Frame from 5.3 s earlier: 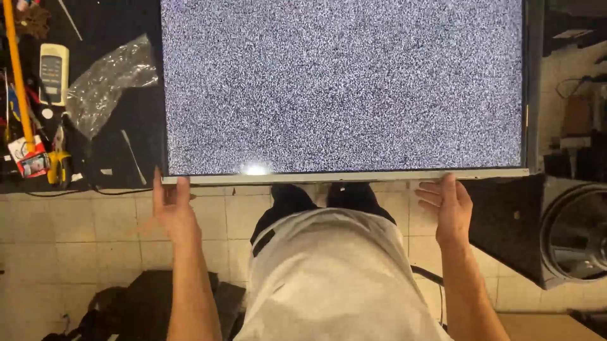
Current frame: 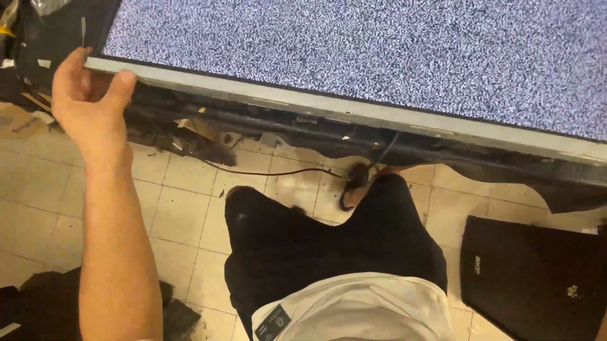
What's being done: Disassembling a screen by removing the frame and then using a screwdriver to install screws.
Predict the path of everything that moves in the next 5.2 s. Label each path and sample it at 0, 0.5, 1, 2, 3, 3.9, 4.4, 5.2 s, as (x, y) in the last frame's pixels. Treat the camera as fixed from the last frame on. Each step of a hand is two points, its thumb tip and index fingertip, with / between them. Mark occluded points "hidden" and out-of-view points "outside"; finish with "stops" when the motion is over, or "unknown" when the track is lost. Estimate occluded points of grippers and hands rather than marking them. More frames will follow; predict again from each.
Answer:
long silver metal frame strip: (346, 109) (296, 215) (180, 201) (247, 240) (239, 204) (230, 154) (329, 184) (413, 192)
left hand: (129, 72)/(83, 51) (70, 188)/(75, 184) outside (251, 221)/(256, 202) (245, 176)/(228, 158) (230, 126)/(211, 106) (361, 155)/(353, 149) (445, 169)/(441, 146)

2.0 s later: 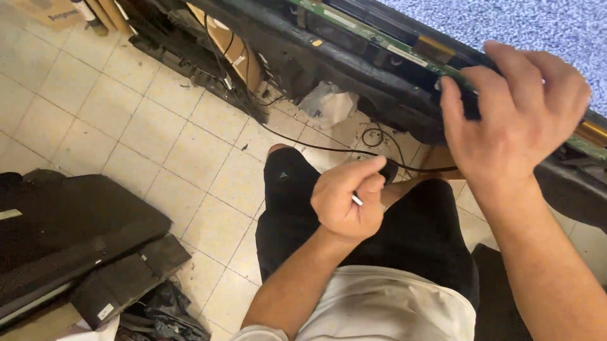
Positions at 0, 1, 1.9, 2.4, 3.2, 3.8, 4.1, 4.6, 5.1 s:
long silver metal frame strip: (358, 200) (351, 158) (356, 101) (459, 167) (531, 203) (467, 207) (466, 206) (464, 205) (461, 202)
left hand: (374, 180)/(377, 162) (371, 130)/(360, 103) (370, 68)/(362, 37) (512, 146)/(504, 136) (576, 190)/(593, 164) (581, 194)/(598, 165) (582, 193)/(599, 164) (581, 192)/(600, 163) (571, 189)/(587, 160)
right hand: (447, 67)/(468, 73) (458, 62)/(467, 79) (463, 144)/(472, 137) (597, 183)/(599, 194) outside outside outside outside outside

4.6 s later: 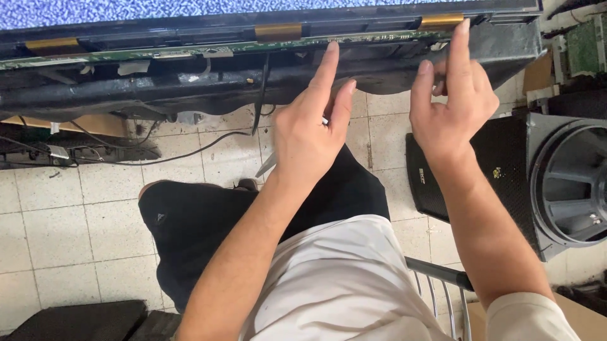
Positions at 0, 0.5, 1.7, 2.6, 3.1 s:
long silver metal frame strip: (268, 163) (264, 163) (272, 144) (202, 229) (127, 280)
left hand: (352, 85)/(336, 53) (343, 88)/(325, 58) (294, 101)/(263, 73) (69, 315)/outside unknown
right hand: (432, 59)/(466, 31) (442, 49)/(464, 27) (362, 60)/(366, 40) (265, 201)/(251, 160) (268, 187)/(251, 156)

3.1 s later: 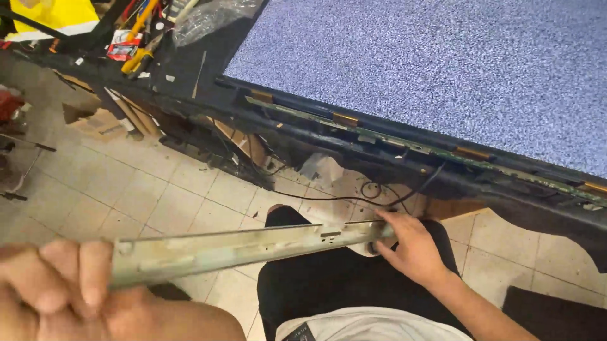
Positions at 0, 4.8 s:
left hand: outside/(29, 305) (257, 95)/(254, 89)

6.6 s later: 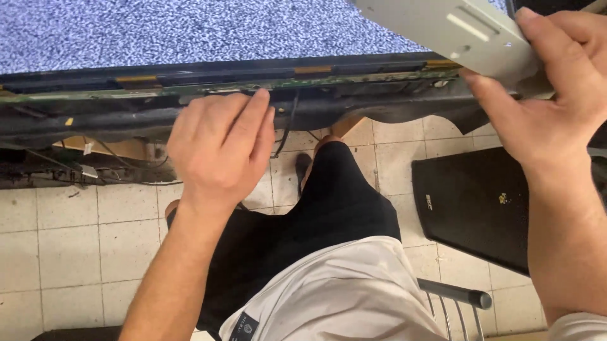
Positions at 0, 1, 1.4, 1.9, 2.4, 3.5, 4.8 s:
long silver metal frame strip: (441, 27) (251, 108) (243, 94) (228, 84) (233, 85) (233, 88) (261, 85)
left hand: (266, 105)/(265, 94) (172, 132)/(139, 96) (161, 115)/(127, 85) (168, 111)/(137, 66) (167, 106)/(136, 68) (168, 105)/(132, 72) (165, 101)/(129, 77)
right hand: (474, 62)/(527, 15) (366, 110)/(366, 78) (375, 91)/(374, 61) (394, 87)/(404, 45) (395, 84)/(405, 50) (560, 48)/(536, 35) (502, 70)/(510, 49)

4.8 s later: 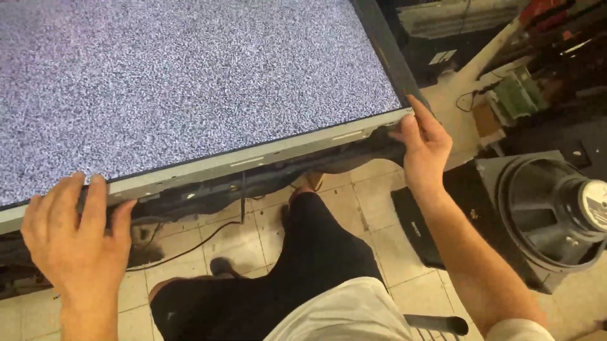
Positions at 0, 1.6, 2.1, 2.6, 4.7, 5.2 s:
long silver metal frame strip: (213, 166) (201, 162) (200, 164) (186, 171) (187, 172) (142, 182)
left hand: (134, 193)/(100, 181) outside outside outside outside outside

